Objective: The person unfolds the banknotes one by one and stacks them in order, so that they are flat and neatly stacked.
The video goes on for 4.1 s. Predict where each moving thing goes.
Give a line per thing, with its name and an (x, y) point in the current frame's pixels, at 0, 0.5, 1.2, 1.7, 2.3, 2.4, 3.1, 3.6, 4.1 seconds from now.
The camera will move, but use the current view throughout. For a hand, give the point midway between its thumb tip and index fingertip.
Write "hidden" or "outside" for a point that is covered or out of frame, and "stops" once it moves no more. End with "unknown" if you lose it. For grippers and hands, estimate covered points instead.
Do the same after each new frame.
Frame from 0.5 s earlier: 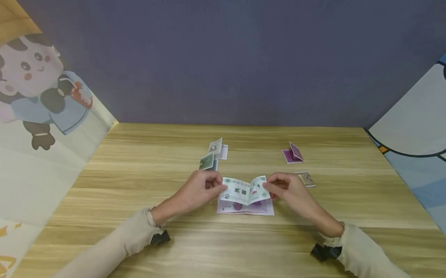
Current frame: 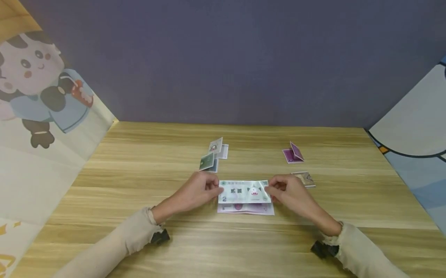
left hand: (222, 195) (221, 199) (223, 199) (238, 206) (239, 202) (240, 202) (239, 202) (237, 201) (229, 192)
right hand: (269, 192) (269, 199) (266, 198) (251, 208) (252, 206) (252, 206) (252, 206) (256, 201) (255, 190)

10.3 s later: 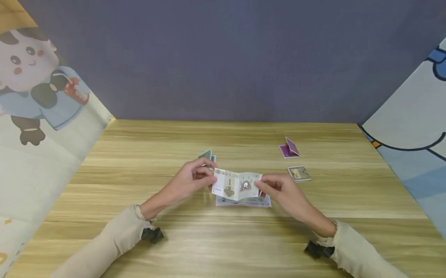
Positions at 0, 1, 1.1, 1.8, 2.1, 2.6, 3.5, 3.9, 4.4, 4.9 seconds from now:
small magenta banknote: (290, 149) (290, 149) (290, 149) (290, 149) (290, 149) (290, 149) (290, 149) (287, 150) (287, 151) (277, 152)
left hand: (217, 176) (226, 188) (227, 188) (227, 191) (228, 192) (228, 194) (232, 192) (230, 182) (240, 165) (242, 160)
right hand: (259, 189) (267, 194) (267, 195) (265, 194) (266, 195) (266, 196) (300, 139) (292, 146) (293, 151) (280, 149)

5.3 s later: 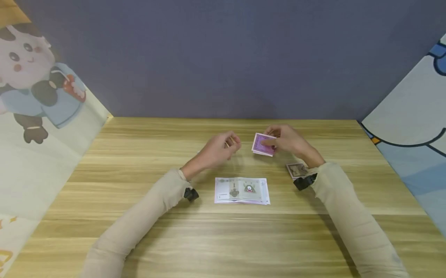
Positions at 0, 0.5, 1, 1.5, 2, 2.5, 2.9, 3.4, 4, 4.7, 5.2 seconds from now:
small magenta banknote: (264, 144) (252, 141) (249, 140) (244, 149) (243, 153) (241, 158) (241, 164) (241, 180) (241, 188) stops
left hand: (243, 146) (245, 143) (241, 143) (239, 149) (232, 152) (226, 157) (220, 167) (219, 183) (222, 190) stops
right hand: (265, 140) (252, 135) (247, 135) (246, 144) (252, 149) (260, 156) (265, 168) (263, 183) (264, 190) (265, 192) (261, 186)

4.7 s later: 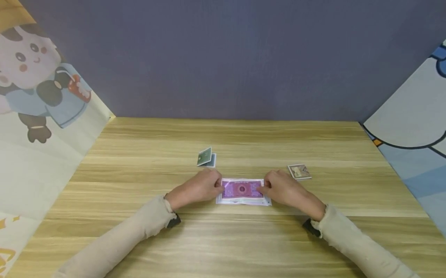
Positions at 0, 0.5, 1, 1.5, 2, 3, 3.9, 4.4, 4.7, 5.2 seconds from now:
small dark green banknote: (206, 158) (206, 158) (206, 158) (205, 158) (206, 158) (209, 163) (220, 161) (228, 166) (235, 171) (238, 181)
left hand: (221, 192) (221, 192) (214, 175) (199, 159) (201, 156) (205, 160) (215, 161) (223, 167) (226, 171) (238, 173)
right hand: (267, 193) (263, 188) (247, 174) (225, 154) (209, 152) (214, 160) (226, 155) (238, 168) (245, 174) (243, 178)

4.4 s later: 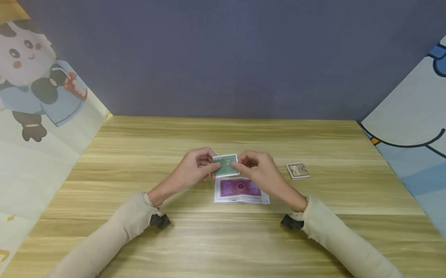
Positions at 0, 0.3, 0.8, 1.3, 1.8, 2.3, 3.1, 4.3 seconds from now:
small dark green banknote: (226, 165) (232, 170) (235, 181) (235, 184) (238, 182) (240, 179) (241, 181) (241, 186)
left hand: (220, 166) (223, 170) (236, 172) (231, 174) (227, 173) (223, 170) (223, 179) (221, 186)
right hand: (235, 167) (243, 173) (240, 177) (241, 182) (252, 181) (260, 183) (264, 186) (266, 191)

